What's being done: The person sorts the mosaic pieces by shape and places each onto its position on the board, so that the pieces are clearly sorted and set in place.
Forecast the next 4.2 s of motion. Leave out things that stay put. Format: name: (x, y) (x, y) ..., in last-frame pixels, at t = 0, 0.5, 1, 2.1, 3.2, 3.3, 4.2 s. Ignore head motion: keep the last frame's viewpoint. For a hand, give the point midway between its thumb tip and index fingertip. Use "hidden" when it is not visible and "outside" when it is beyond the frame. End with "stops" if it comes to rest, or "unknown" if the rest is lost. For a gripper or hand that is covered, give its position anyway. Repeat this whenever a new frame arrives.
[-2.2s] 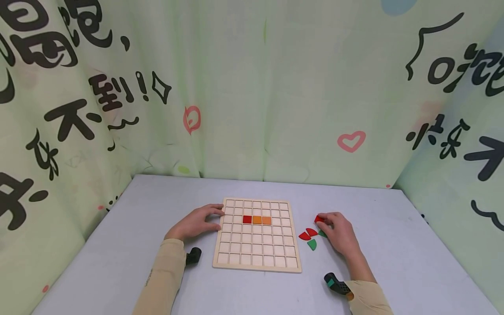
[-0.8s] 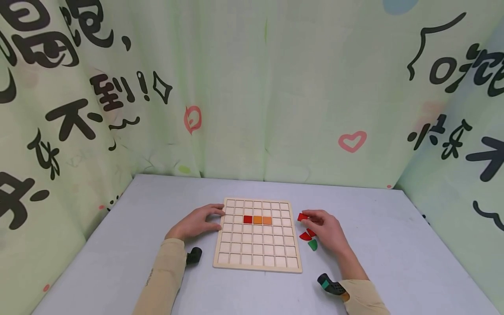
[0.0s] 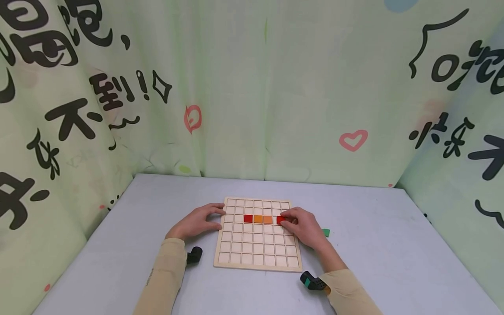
right hand: (287, 218) (283, 218) (284, 218) (321, 218) (332, 233) (333, 234) (328, 235)

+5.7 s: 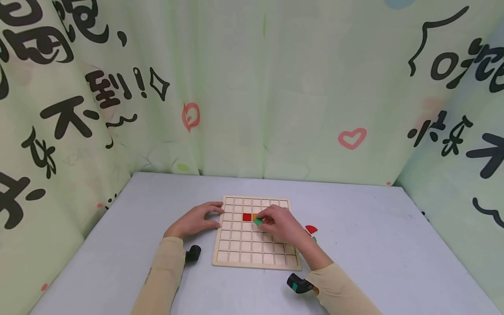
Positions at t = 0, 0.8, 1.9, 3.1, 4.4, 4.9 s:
green quarter-circle tile: (258, 221) (247, 226) stops
right hand: (264, 221) (253, 226) stops

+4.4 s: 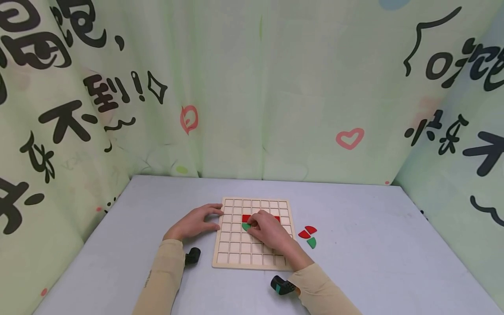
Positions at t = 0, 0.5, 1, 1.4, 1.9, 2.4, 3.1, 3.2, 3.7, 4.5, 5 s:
green quarter-circle tile: (312, 242) (312, 242) (312, 242) (312, 242) (312, 242) (312, 242) (312, 242) (312, 242) (312, 242) (317, 238) (322, 236)
right hand: (254, 227) (255, 225) (255, 226) (255, 225) (263, 222) (299, 217) (320, 238) (320, 241) (318, 241) (319, 237) (323, 236)

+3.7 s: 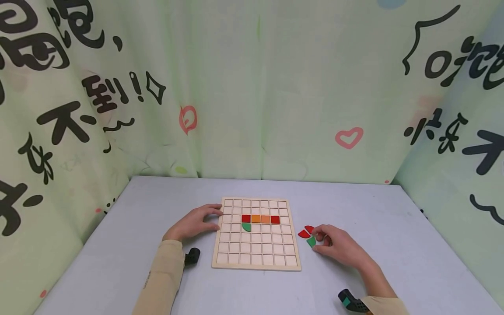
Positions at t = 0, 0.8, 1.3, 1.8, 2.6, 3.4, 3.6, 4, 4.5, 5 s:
green quarter-circle tile: (312, 242) (317, 238) (322, 236) (329, 232) (323, 233) (320, 232) (320, 231) (315, 225) (294, 227) (273, 227)
right hand: (318, 241) (319, 236) (323, 235) (330, 231) (327, 233) (327, 231) (324, 231) (320, 224) (299, 227) (279, 227)

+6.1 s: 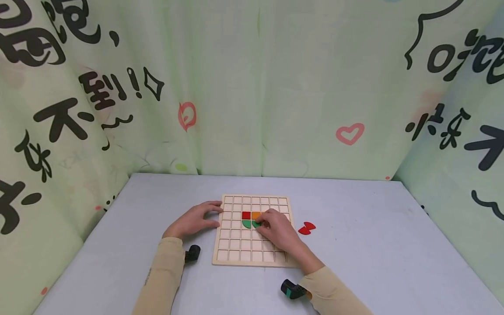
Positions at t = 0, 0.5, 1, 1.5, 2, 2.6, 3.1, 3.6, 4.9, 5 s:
right hand: (263, 225) (263, 223) (263, 223) (263, 222) (279, 216) (319, 216) (319, 223) (314, 225) (320, 226) (320, 226)

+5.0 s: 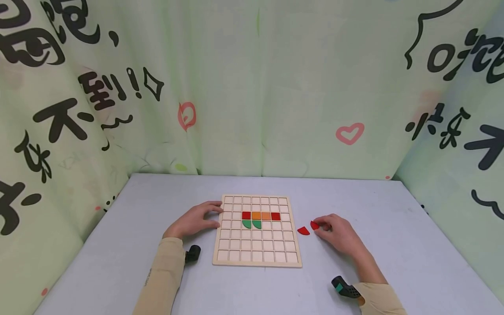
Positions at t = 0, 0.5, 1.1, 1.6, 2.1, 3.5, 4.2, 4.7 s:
red quarter-circle tile: (314, 225) (312, 225) (306, 220) (282, 227) (271, 227) (266, 225) stops
right hand: (320, 225) (318, 224) (311, 220) (289, 226) (278, 228) (274, 225) stops

